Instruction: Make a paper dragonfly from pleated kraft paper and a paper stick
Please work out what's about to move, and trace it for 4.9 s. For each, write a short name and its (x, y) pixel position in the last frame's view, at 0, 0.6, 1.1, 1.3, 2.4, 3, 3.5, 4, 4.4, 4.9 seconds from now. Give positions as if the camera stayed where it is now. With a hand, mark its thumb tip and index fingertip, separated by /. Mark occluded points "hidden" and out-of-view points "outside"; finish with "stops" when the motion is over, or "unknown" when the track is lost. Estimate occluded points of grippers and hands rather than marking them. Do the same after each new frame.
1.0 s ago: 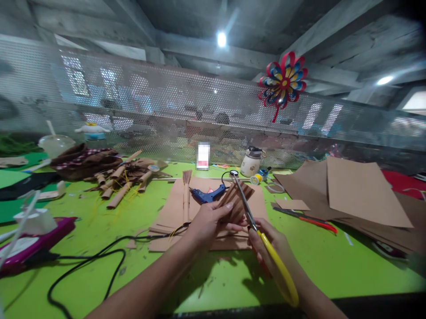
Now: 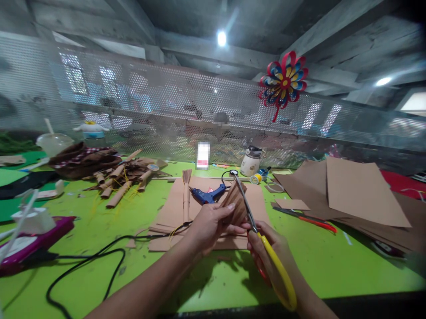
yellow-handled scissors: (262, 237) (260, 236) (283, 210) (283, 213) (286, 215) stops
large pleated kraft paper piece: (232, 203) (231, 202) (224, 199) (220, 200) (220, 208) (217, 205) (216, 202) (217, 202) (218, 203) (224, 209)
small pleated kraft paper piece: hidden hidden (228, 217) (220, 229) (241, 229) (229, 238) stops
left hand: (238, 207)/(245, 212) (239, 208)/(246, 212) (230, 206)/(231, 203) (224, 204)/(223, 202) (220, 212)/(223, 204) (218, 206)/(219, 199) (217, 203)/(219, 196) (215, 204)/(218, 195) (215, 205)/(220, 196) (221, 209)/(226, 200)
right hand: (247, 233)/(245, 227) (248, 229)/(245, 223) (283, 213)/(283, 205) (286, 217)/(285, 208) (244, 221)/(242, 219) (255, 234)/(255, 236) (247, 290)/(247, 290) (237, 285)/(239, 287) (225, 227)/(226, 226) (235, 232)/(235, 228)

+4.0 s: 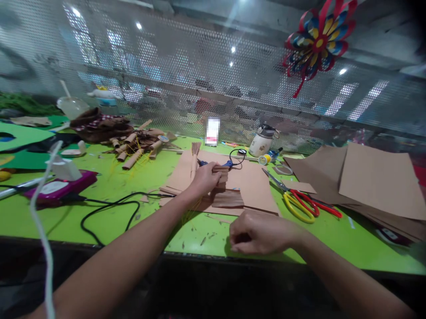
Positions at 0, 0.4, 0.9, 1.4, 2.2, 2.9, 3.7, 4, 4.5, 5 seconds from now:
large pleated kraft paper piece: (220, 174) (222, 174) (227, 180) (237, 189) (243, 184) (243, 182) (245, 182) (246, 182) (249, 180) (248, 183)
left hand: (218, 174)/(222, 167) (218, 176)/(224, 168) (224, 180)/(230, 172) (226, 182)/(231, 175) (246, 175)/(240, 183) (242, 174)/(242, 171) (248, 182)/(250, 172) (249, 182)/(253, 171) (249, 182)/(250, 177) (245, 183)/(235, 191)
right hand: (233, 240)/(234, 242) (227, 195)/(228, 195) (235, 201)/(236, 198) (249, 189)/(248, 192) (247, 178)/(247, 180) (252, 180)/(246, 167) (251, 178)/(247, 166) (253, 176)/(248, 165) (257, 175)/(253, 166) (253, 180)/(245, 174)

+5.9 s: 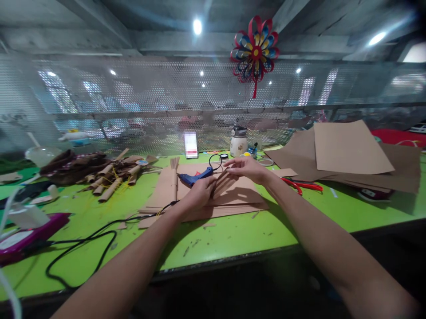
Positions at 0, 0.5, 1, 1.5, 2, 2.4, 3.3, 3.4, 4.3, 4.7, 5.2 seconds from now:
left hand: (218, 182)/(219, 190) (218, 185)/(226, 178) (220, 183)/(225, 178) (217, 183)/(222, 179) (221, 183)/(224, 176) (221, 181)/(224, 172) (218, 181)/(224, 175) (221, 180)/(226, 175) (222, 179)/(225, 176) (219, 181)/(223, 177) (217, 182)/(218, 189)
right hand: (229, 173)/(223, 168) (225, 175)/(221, 167) (222, 174)/(220, 168) (224, 178)/(218, 165) (223, 176)/(218, 164) (223, 175)/(219, 164) (220, 176)/(219, 162) (220, 175)/(219, 162) (222, 173)/(222, 173) (222, 173)/(221, 169) (224, 170)/(229, 170)

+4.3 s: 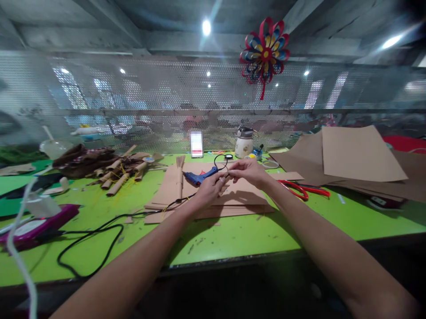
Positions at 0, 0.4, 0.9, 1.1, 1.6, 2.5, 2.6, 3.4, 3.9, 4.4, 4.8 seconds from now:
left hand: (228, 178)/(231, 176) (225, 180)/(228, 177) (223, 181)/(224, 188) (224, 181)/(226, 186) (223, 179)/(223, 185) (229, 180)/(232, 184) (228, 181)/(229, 185) (226, 183)/(230, 185) (228, 185)/(231, 184) (222, 188)/(225, 184) (223, 194)/(223, 190)
right hand: (229, 173)/(228, 173) (229, 173)/(228, 169) (231, 169)/(235, 170) (232, 169)/(236, 170) (229, 180)/(222, 165) (226, 178)/(227, 170) (226, 178)/(226, 170) (229, 172)/(226, 170) (231, 171)/(228, 169) (225, 183)/(220, 178) (228, 184)/(229, 189)

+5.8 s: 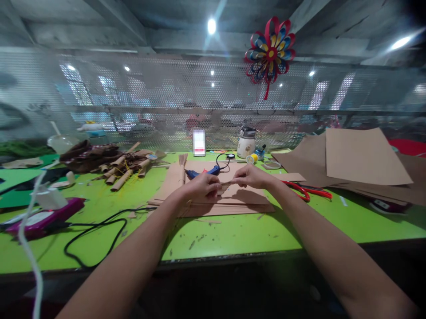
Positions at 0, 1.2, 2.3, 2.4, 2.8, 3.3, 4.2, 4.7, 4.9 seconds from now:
large pleated kraft paper piece: (226, 183) (222, 172) (224, 177) (222, 178) (223, 178) (221, 176) (219, 175) (215, 170) (220, 173)
left hand: (223, 188)/(218, 194) (222, 173)/(222, 179) (224, 179)/(225, 185) (224, 179)/(224, 186) (224, 179)/(223, 185) (221, 174)/(221, 179) (215, 169)/(214, 177) (209, 164)/(209, 170) (215, 168)/(215, 174)
right hand: (232, 182)/(236, 187) (232, 170)/(229, 170) (223, 178)/(222, 170) (222, 178)/(222, 171) (223, 179)/(221, 173) (224, 175)/(222, 172) (222, 178)/(220, 174) (229, 166)/(228, 168) (228, 165)/(226, 167)

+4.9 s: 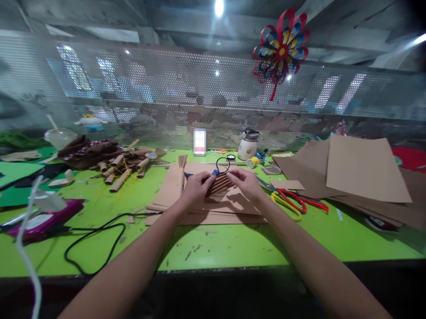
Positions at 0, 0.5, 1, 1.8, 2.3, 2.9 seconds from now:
large pleated kraft paper piece: (220, 183) (213, 174) (204, 171) (207, 174) (209, 177) (209, 179)
small pleated kraft paper piece: (215, 198) (215, 198) (214, 198) (218, 210) stops
left hand: (215, 177)/(215, 182) (206, 170)/(207, 174) (197, 167)/(200, 169) (200, 169)/(202, 175) (203, 171)/(204, 177) (204, 173)/(205, 179)
right hand: (229, 176)/(227, 176) (232, 175)/(227, 180) (216, 193)/(213, 193) (223, 192)/(224, 196) (221, 214)/(225, 208) (226, 199)/(226, 200)

